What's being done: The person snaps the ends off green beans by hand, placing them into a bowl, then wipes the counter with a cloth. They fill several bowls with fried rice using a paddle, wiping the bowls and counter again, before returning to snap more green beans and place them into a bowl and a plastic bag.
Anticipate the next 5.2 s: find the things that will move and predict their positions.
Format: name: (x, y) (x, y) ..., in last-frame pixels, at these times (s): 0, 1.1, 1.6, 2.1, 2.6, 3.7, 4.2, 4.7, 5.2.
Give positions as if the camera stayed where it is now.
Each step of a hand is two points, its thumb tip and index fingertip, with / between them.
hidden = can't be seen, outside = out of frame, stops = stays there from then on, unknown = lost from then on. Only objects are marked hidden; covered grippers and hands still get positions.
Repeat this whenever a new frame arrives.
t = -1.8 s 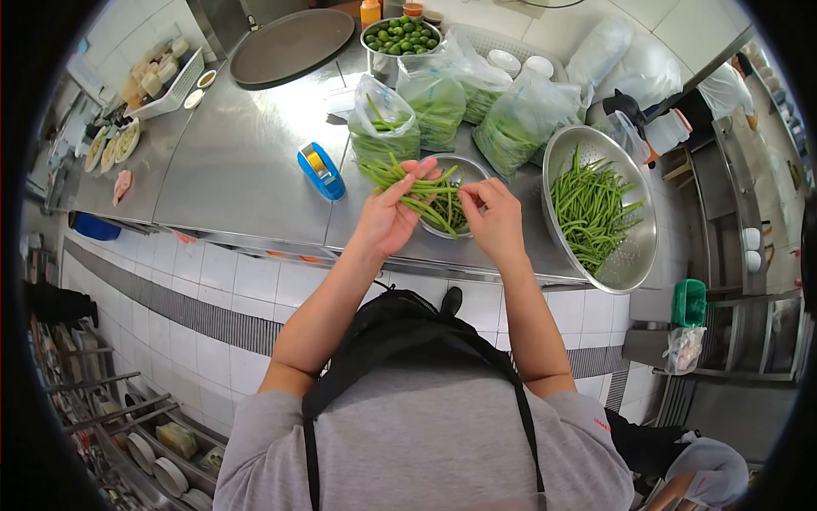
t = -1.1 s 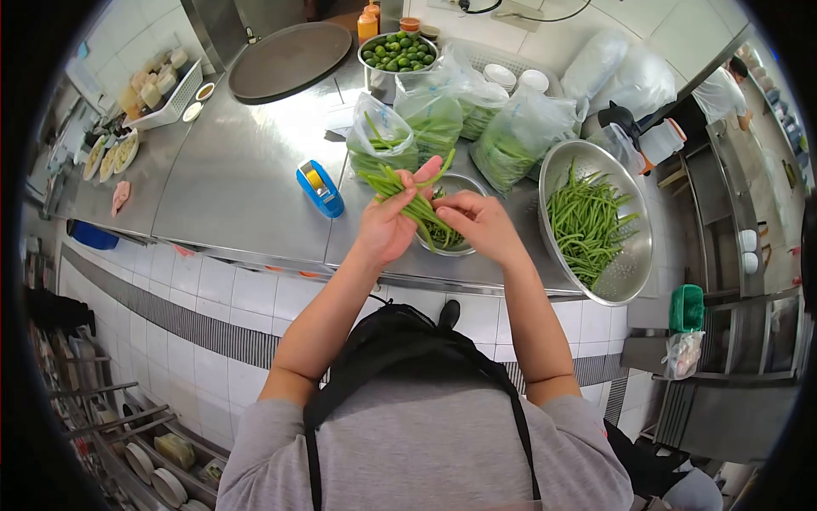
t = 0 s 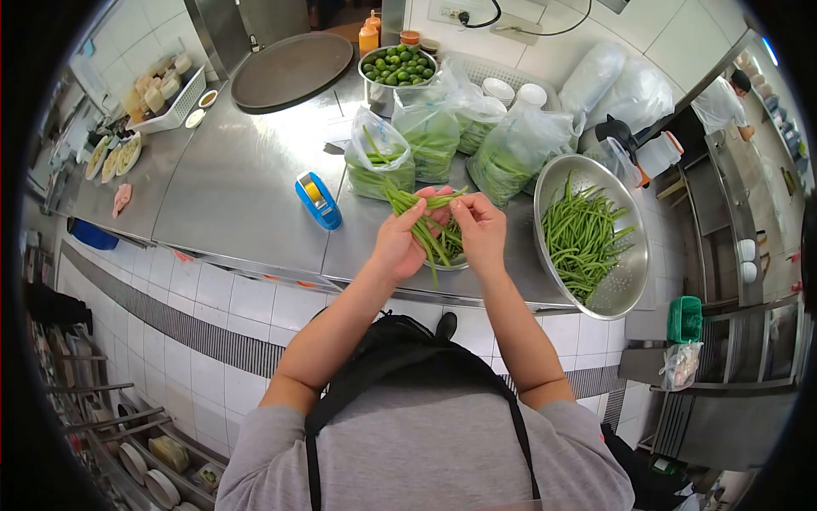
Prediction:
bunch of green beans: (414, 215) (397, 213) (401, 213) (394, 204) (372, 199) (435, 191) (413, 109) hidden hidden
left hand: (421, 197)/(436, 187) (392, 189)/(402, 176) (392, 192)/(405, 181) (388, 184)/(400, 172) (357, 179)/(364, 166) (427, 211)/(417, 165) (361, 143)/(361, 126) (343, 141)/(355, 121) (348, 140)/(361, 121)
right hand: (447, 204)/(451, 205) (460, 211)/(462, 202) (450, 205)/(446, 208) (431, 224)/(429, 230) (424, 239)/(430, 242) (429, 193)/(407, 190) (420, 85)/(410, 94) (378, 152)/(386, 147) (375, 145)/(379, 129)

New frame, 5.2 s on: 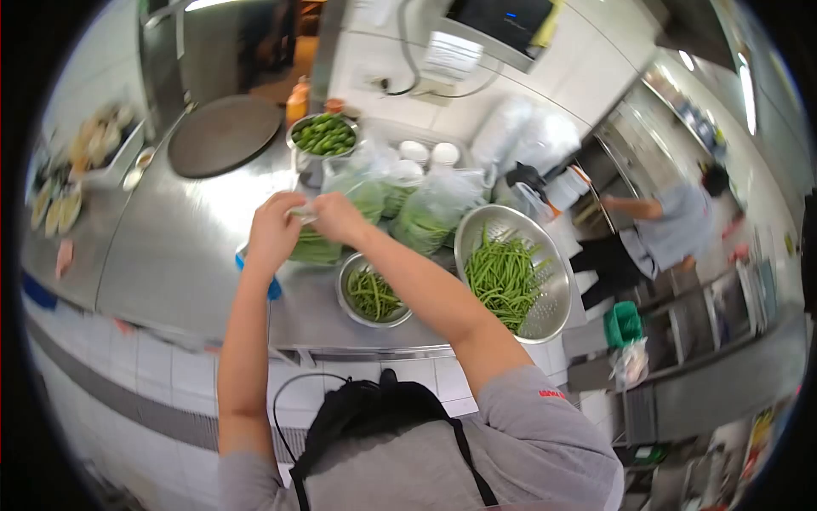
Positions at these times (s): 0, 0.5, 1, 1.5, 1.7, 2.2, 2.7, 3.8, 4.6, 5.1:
clear plastic bag of green beans: (313, 239) (506, 158) (530, 208) (493, 201) (497, 192) hidden hidden hidden hidden hidden
large steel colander of green beans: (513, 272) (513, 272) (507, 293) (508, 286) (508, 276) stops
bunch of green beans: hidden hidden hidden hidden hidden hidden hidden (526, 240) (555, 265) (570, 278)
left hand: (289, 215)/(300, 196) (465, 280)/(454, 262) (465, 322)/(444, 284) (479, 315)/(457, 284) (486, 299)/(463, 273) (485, 292)/(460, 265) (415, 300)/(399, 280) (522, 249)/(514, 242) (530, 244)/(528, 250) (519, 312)/(509, 305)
right hand: (310, 217)/(313, 202) (527, 130)/(530, 133) (546, 187)/(550, 189) (511, 201)/(510, 199) (524, 196)/(523, 181) (500, 245)/(499, 243) (495, 216)/(489, 214) (526, 245)/(523, 244) (547, 271)/(549, 264) (581, 272)/(582, 267)

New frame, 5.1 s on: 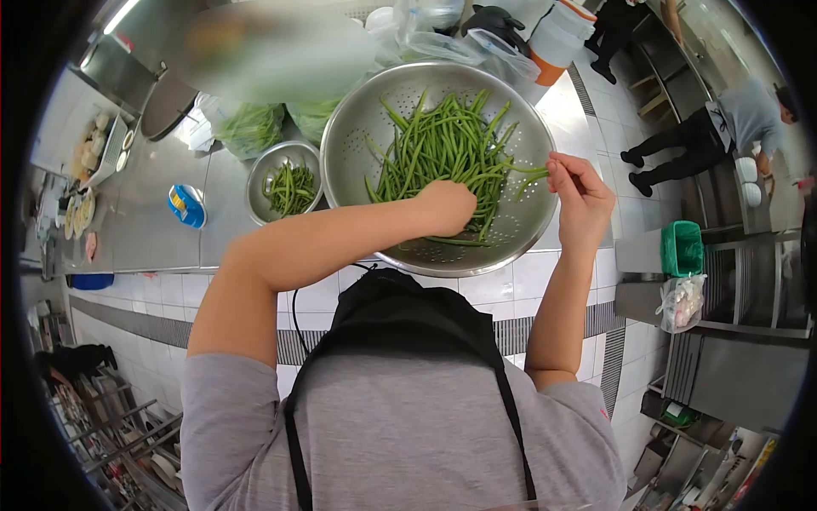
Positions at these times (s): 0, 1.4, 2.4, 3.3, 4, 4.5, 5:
bunch of green beans: (526, 172) (511, 174) (497, 166) (506, 175) (455, 137) (395, 142) (283, 196)
left hand: (460, 222)/(446, 210) (423, 137)/(427, 138) (422, 103)/(433, 124) (438, 195)/(454, 197) (465, 148)/(471, 125) (402, 127)/(426, 136) (293, 187)/(298, 189)
right hand: (550, 163)/(553, 153) (545, 157)/(540, 149) (499, 143)/(499, 129) (538, 162)/(536, 156) (475, 126)/(471, 122) (407, 99)/(402, 96) (447, 224)/(436, 222)

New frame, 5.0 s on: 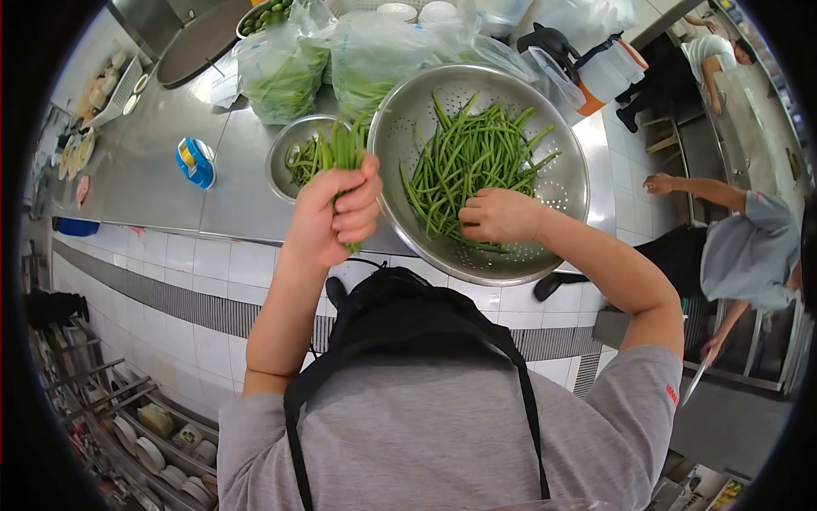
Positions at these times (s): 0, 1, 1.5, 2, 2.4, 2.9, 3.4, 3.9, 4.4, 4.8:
bunch of green beans: (343, 172) (295, 232) (303, 223) (430, 122) (298, 132) (250, 160) (234, 155) (221, 159) (239, 152) (230, 154)
left hand: (357, 166)/(363, 169) (304, 228)/(311, 226) (315, 206)/(331, 209) (432, 85)/(454, 101) (310, 118)/(323, 108) (256, 149)/(264, 141) (244, 145)/(256, 142) (235, 156)/(245, 157) (247, 162)/(246, 166) (243, 155)/(244, 160)
right hand: (480, 232)/(469, 228) (447, 222)/(429, 213) (448, 204)/(441, 194) (451, 76)/(448, 73) (304, 83)/(306, 73) (256, 135)/(263, 136) (255, 152)/(256, 149) (257, 154)/(251, 142) (265, 162)/(265, 158) (281, 143)/(283, 138)

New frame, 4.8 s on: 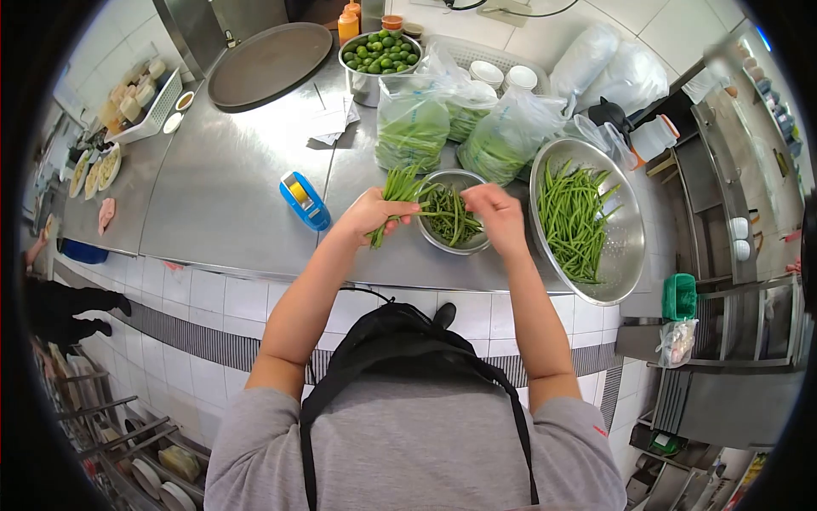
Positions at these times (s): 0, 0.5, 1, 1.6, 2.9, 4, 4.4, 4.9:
bunch of green beans: (397, 199) (414, 195) (426, 205) (426, 214) (415, 217) (417, 216) (426, 218) (428, 219)
left hand: (419, 204)/(413, 208) (434, 202)/(422, 209) (441, 219)/(429, 222) (438, 230)/(428, 234) (432, 227)/(426, 237) (430, 220)/(429, 233) (442, 230)/(437, 239) (440, 235)/(428, 240)
right hand: (466, 198)/(463, 193) (455, 209)/(457, 204) (460, 200)/(461, 191) (458, 206)/(462, 203) (472, 215)/(475, 208) (470, 208)/(468, 196) (455, 212)/(456, 199) (471, 214)/(468, 190)

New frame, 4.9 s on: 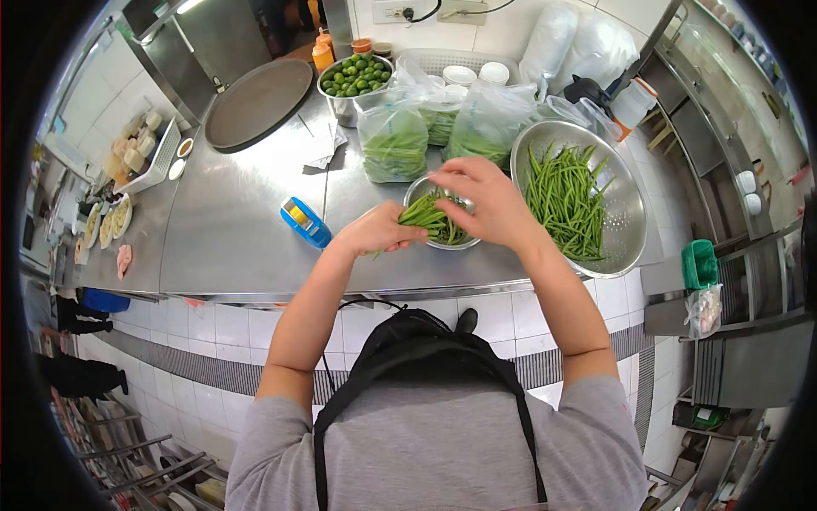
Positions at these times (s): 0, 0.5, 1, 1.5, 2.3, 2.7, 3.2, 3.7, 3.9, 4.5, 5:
bunch of green beans: (414, 218) (409, 215) (408, 215) (408, 213) (417, 199) (404, 212) (405, 211) (404, 213) (404, 214) (395, 201) (400, 195)
left hand: (426, 231)/(417, 238) (411, 223)/(395, 221) (393, 221)/(387, 220) (391, 218)/(384, 218) (421, 206)/(403, 211) (409, 222)/(399, 231) (412, 219)/(397, 224) (399, 218)/(388, 216) (397, 217)/(387, 214) (405, 189)/(405, 175) (412, 184)/(408, 169)
right hand: (445, 204)/(438, 181) (435, 210)/(434, 201) (423, 228)/(430, 227) (422, 225)/(431, 221) (430, 192)/(426, 202) (444, 214)/(447, 204) (424, 206)/(427, 201) (430, 205)/(430, 195) (428, 209)/(433, 203) (447, 205)/(446, 192) (437, 211)/(438, 207)

